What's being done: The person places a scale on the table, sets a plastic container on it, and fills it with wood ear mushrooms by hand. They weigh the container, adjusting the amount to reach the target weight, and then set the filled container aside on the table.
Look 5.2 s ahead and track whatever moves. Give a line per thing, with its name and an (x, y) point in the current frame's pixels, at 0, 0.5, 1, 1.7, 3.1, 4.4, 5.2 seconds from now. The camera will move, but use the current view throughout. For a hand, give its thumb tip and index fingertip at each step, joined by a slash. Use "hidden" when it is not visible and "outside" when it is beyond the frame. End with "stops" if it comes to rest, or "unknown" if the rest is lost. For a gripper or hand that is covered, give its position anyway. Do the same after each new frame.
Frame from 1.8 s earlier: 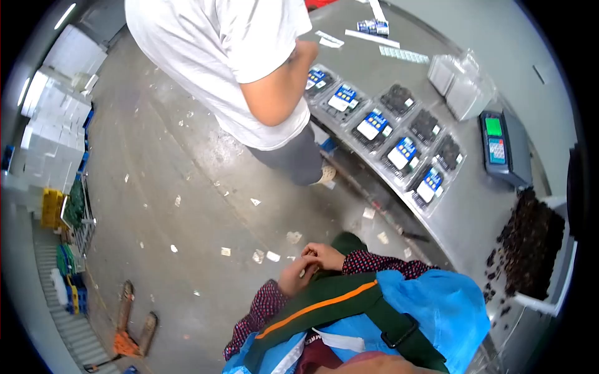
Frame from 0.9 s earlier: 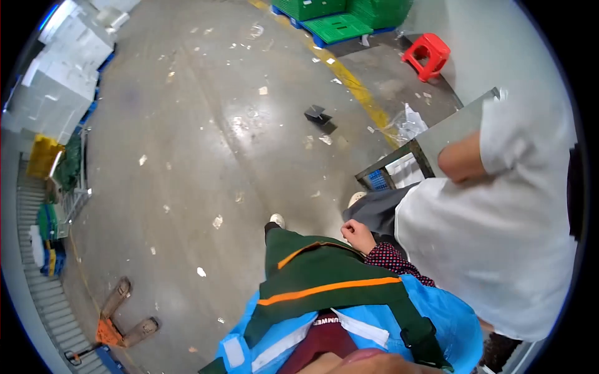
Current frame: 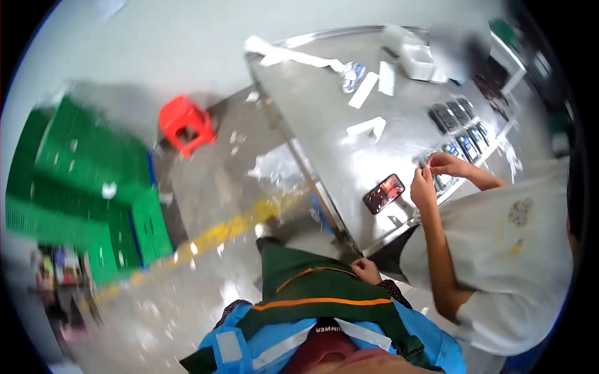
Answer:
gray digital scale: (446, 57) (446, 57) (446, 57) (446, 57) (446, 57) (444, 64) (436, 80)
left hand: (238, 296)/(240, 296) (217, 152)/(219, 152) (179, 117)/(180, 119) (257, 42)/(258, 43) (420, 35)/(425, 37) (461, 66)/(463, 67) (442, 46)/(445, 51)
right hand: (353, 266)/(354, 265) (254, 166)/(259, 174) (214, 60)/(217, 61) (256, 23)/(258, 24) (421, 43)/(421, 45) (435, 42)/(435, 47) (439, 63)/(435, 68)

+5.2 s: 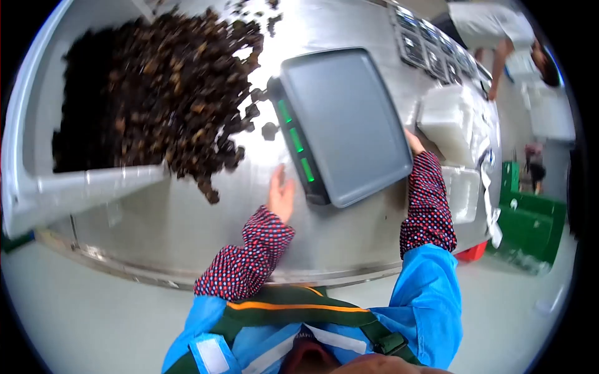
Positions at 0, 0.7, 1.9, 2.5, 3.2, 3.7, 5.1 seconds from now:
gray digital scale: (341, 127) (336, 182) (341, 197) stops
left hand: (291, 180)/(282, 165) (315, 105)/(300, 124) (267, 228)/(257, 196) (213, 259)/(206, 247) (248, 266)/(246, 254) (247, 271)/(250, 265) (251, 267)/(249, 265)
right hand: (402, 124)/(395, 128) (389, 253)/(386, 248) (443, 241)/(444, 233) (437, 229)/(438, 225) (436, 232)/(437, 227) (438, 226)/(440, 219) (465, 233)/(469, 230)

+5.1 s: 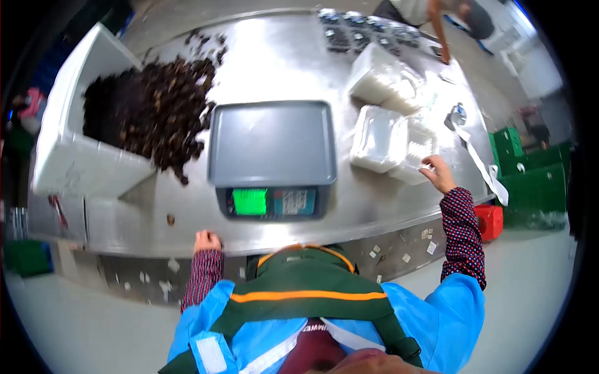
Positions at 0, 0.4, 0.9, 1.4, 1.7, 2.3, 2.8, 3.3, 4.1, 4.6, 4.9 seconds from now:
empty clear clamshell container: hidden hidden hidden hidden hidden hidden (404, 142) (409, 148) (422, 201) (359, 228) (329, 244)
empty clear clamshell container: hidden hidden hidden hidden hidden hidden (406, 144) (410, 150) (425, 204) (363, 228) (335, 244)
left hand: (211, 233)/(210, 233) (208, 235)/(209, 235) (209, 235)/(210, 234) (208, 235)/(210, 234) (208, 235)/(209, 235) (215, 210)/(209, 200) (398, 153)/(394, 153) (396, 171)/(401, 166) (403, 243)/(416, 234) (370, 252)/(370, 251) (335, 287)/(344, 276)
right hand: (422, 167)/(425, 163) (418, 175)/(418, 170) (420, 175)/(420, 172) (420, 175)/(420, 172) (421, 178)/(421, 175) (413, 178)/(417, 177) (426, 207)/(426, 205) (391, 222)/(390, 219) (462, 211)/(447, 186) (368, 256)/(386, 214) (339, 276)/(376, 227)

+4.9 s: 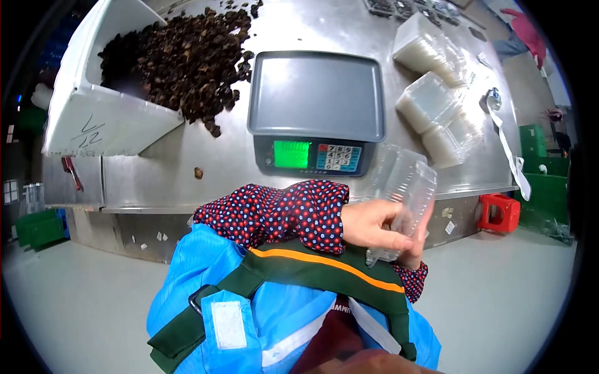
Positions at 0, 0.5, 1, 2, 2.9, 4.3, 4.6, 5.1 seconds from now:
empty clear clamshell container: (397, 198) (386, 196) (385, 203) (458, 150) (283, 48) (315, 98) (315, 98) (315, 93)
empty clear clamshell container: (402, 198) (391, 197) (389, 205) (502, 169) (474, 98) (449, 118) stops
left hand: (408, 244)/(412, 234) (366, 243)/(381, 232) (365, 218)/(383, 218) (434, 203)/(457, 183) (279, 84)/(286, 67) (239, 191)/(240, 188) (238, 191)/(239, 188) (277, 96)/(261, 76)
right hand: (409, 233)/(434, 187) (372, 242)/(425, 196) (382, 232)/(433, 196) (513, 225)/(521, 170) (492, 129)/(496, 125) (345, 172)/(374, 163) (346, 170)/(374, 161) (366, 96)/(372, 86)

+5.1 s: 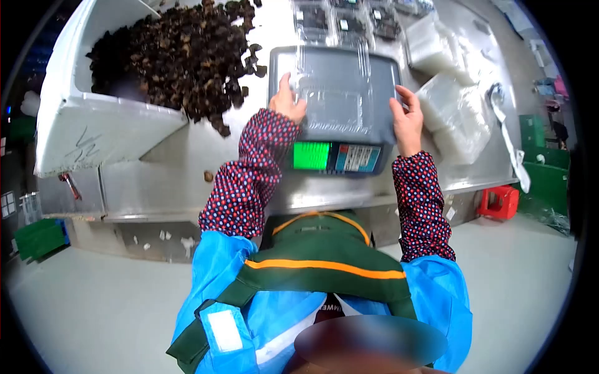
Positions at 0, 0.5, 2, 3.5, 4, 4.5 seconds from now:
empty clear clamshell container: (333, 92) (218, 166) (204, 166) stops
clear container of wood ear mushrooms: (312, 21) (312, 21) (312, 21) (337, 98) (343, 97) (354, 107)
left hand: (298, 97)/(280, 74) (191, 191)/(179, 177) (206, 156)/(205, 146) (344, 121)/(355, 102) (358, 118)/(371, 102) (263, 68)/(244, 50)
right hand: (392, 101)/(398, 90) (331, 31)/(339, 34) (426, 165)/(424, 162) (375, 127)/(387, 111) (370, 126)/(392, 109) (387, 119)/(393, 114)

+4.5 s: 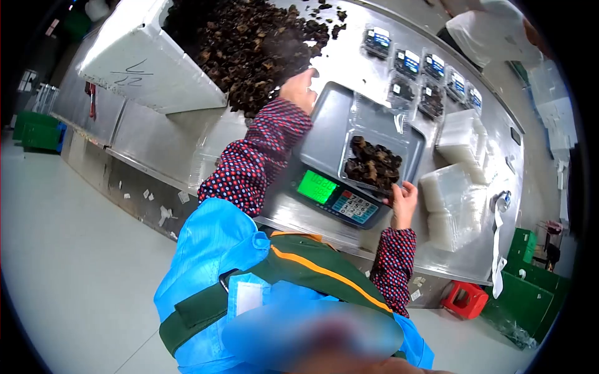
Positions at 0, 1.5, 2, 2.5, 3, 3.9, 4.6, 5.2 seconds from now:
clear container of wood ear mushrooms: (373, 163) (374, 160) (374, 161) (386, 137) (385, 65) (370, 71) stops
clear container of wood ear mushrooms: (402, 92) (402, 92) (402, 92) (402, 92) (403, 93) (404, 95) (370, 153) (379, 152)
left hand: (315, 95)/(308, 73) (219, 125)/(221, 125) (331, 159)/(327, 154) (361, 141)/(356, 136) (364, 74)/(361, 69) (360, 60)/(351, 49) (353, 164)/(373, 147) (372, 162)/(387, 157)
right hand: (396, 184)/(402, 182) (450, 166)/(446, 160) (403, 172)/(407, 166) (418, 164)/(420, 157) (413, 70)/(400, 66) (413, 101)/(413, 105) (406, 154)/(407, 147) (382, 178)/(408, 170)

